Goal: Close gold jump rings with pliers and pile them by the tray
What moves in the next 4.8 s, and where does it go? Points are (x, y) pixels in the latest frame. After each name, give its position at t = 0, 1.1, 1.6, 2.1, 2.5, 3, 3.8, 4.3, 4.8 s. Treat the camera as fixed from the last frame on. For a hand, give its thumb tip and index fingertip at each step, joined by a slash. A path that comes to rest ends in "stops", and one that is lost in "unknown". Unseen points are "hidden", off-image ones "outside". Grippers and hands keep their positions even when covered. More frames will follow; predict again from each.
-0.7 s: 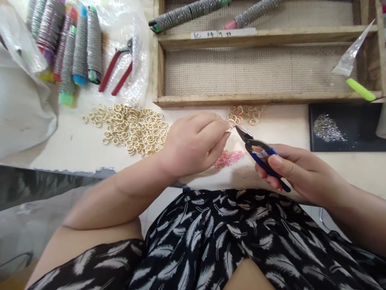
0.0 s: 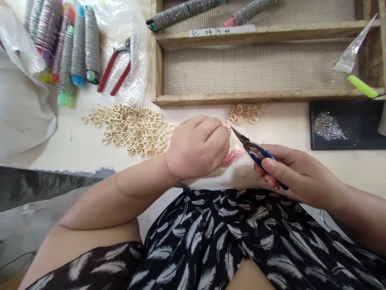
left hand: (227, 134)/(221, 141) (229, 133)/(224, 135) (227, 131)/(223, 138) (222, 128)/(230, 131) (223, 129)/(231, 133) (220, 132)/(232, 128) (229, 134)/(226, 137) (228, 133)/(226, 136) (229, 134)/(226, 143)
right hand: (256, 161)/(260, 177) (251, 159)/(240, 154) (251, 162)/(239, 158) (252, 169)/(238, 158) (253, 173)/(237, 160) (253, 171)/(237, 156) (252, 163)/(242, 149) stops

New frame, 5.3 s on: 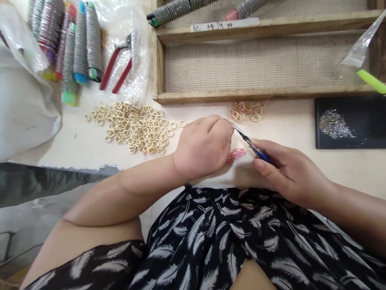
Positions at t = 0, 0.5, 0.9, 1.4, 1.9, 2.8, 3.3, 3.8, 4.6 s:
blue-handled pliers: (253, 147) (254, 146) (254, 147) (254, 146) (261, 141) (274, 138) (269, 139) (271, 136) (269, 141)
gold jump ring: (230, 122) (229, 122) (229, 121) (229, 120) (235, 115) hidden hidden hidden hidden
left hand: (227, 131)/(226, 142) (230, 133)/(229, 139) (228, 133)/(230, 139) (230, 131)/(226, 141) (228, 123)/(224, 135) (198, 122)/(204, 125) (181, 141)/(180, 148) (180, 144)/(178, 152) (192, 132)/(193, 138)
right hand: (249, 164)/(241, 146) (252, 166)/(242, 145) (255, 166)/(241, 148) (252, 165)/(242, 146) (257, 157)/(250, 139) (272, 153)/(265, 126) (265, 156)/(258, 129) (267, 153)/(261, 127) (267, 155)/(259, 132)

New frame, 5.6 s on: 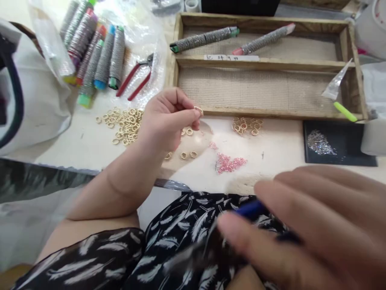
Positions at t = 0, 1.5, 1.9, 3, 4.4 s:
blue-handled pliers: (226, 232) (250, 158) (252, 155) (249, 151) (249, 152)
gold jump ring: (198, 110) hidden hidden (213, 131) (223, 135)
left hand: (198, 116)/(186, 112) (212, 139)/(219, 148) (220, 148)/(219, 153) (219, 133)/(217, 136) (222, 137)/(223, 142)
right hand: (249, 233)/(213, 219) (251, 169)/(250, 149) (254, 166)/(254, 145) (247, 170)/(242, 143) (248, 170)/(242, 144)

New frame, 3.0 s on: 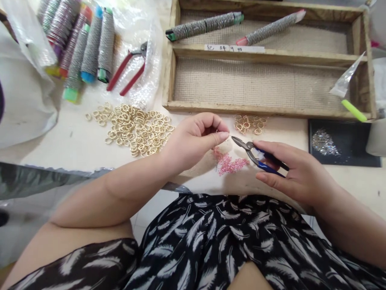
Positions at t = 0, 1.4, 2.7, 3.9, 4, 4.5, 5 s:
gold jump ring: (218, 132) (229, 137) (230, 139) (229, 133) stops
left hand: (225, 134)/(223, 137) (228, 138)/(228, 144) (227, 139)/(233, 147) (224, 131)/(228, 136) (226, 132)/(230, 136) (227, 133)/(232, 135) (226, 135)/(232, 133)
right hand: (253, 173)/(248, 144) (254, 174)/(248, 146) (256, 175)/(247, 147) (254, 169)/(246, 146) (253, 170)/(245, 147) (254, 170)/(243, 153) (257, 170)/(258, 175)

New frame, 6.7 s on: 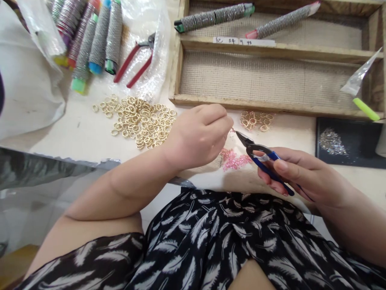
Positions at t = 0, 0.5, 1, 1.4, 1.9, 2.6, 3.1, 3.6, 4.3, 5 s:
blue-handled pliers: (259, 155) (258, 155) (256, 154) (254, 155) (260, 152) (272, 154) (273, 156) (270, 156) (267, 155) (265, 155)
gold jump ring: (232, 129) (230, 130) (229, 131) (229, 134) (226, 124) (231, 129) (235, 132) (238, 135) (236, 136) (235, 137)
left hand: (223, 129)/(226, 133) (225, 129)/(223, 137) (229, 136)/(238, 134) (227, 133)/(231, 138) (224, 126)/(235, 126) (226, 130)/(233, 130) (232, 134)/(241, 134) (237, 133)/(238, 138) (234, 137)/(238, 139) (232, 140)/(237, 144)
right hand: (269, 162)/(269, 180) (269, 162)/(268, 181) (265, 160)/(266, 179) (261, 162)/(264, 180) (271, 159)/(266, 176) (273, 172)/(272, 144) (271, 169)/(261, 149) (268, 168)/(256, 150) (266, 170)/(253, 152) (267, 171)/(252, 156)

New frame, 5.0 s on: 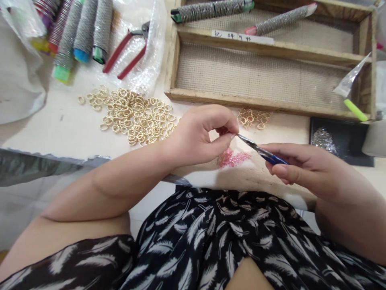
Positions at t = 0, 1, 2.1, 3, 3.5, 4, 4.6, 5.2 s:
left hand: (230, 137)/(235, 141) (227, 139)/(231, 145) (229, 136)/(229, 143) (227, 130)/(230, 136) (227, 133)/(227, 139) (229, 127)/(235, 134) (230, 125)/(238, 133) (224, 128)/(240, 131)
right hand: (264, 168)/(249, 154) (265, 165)/(267, 176) (269, 165)/(267, 176) (257, 166)/(262, 174) (264, 159)/(265, 175) (267, 158)/(266, 175) (273, 159)/(267, 175) (271, 156)/(263, 173)

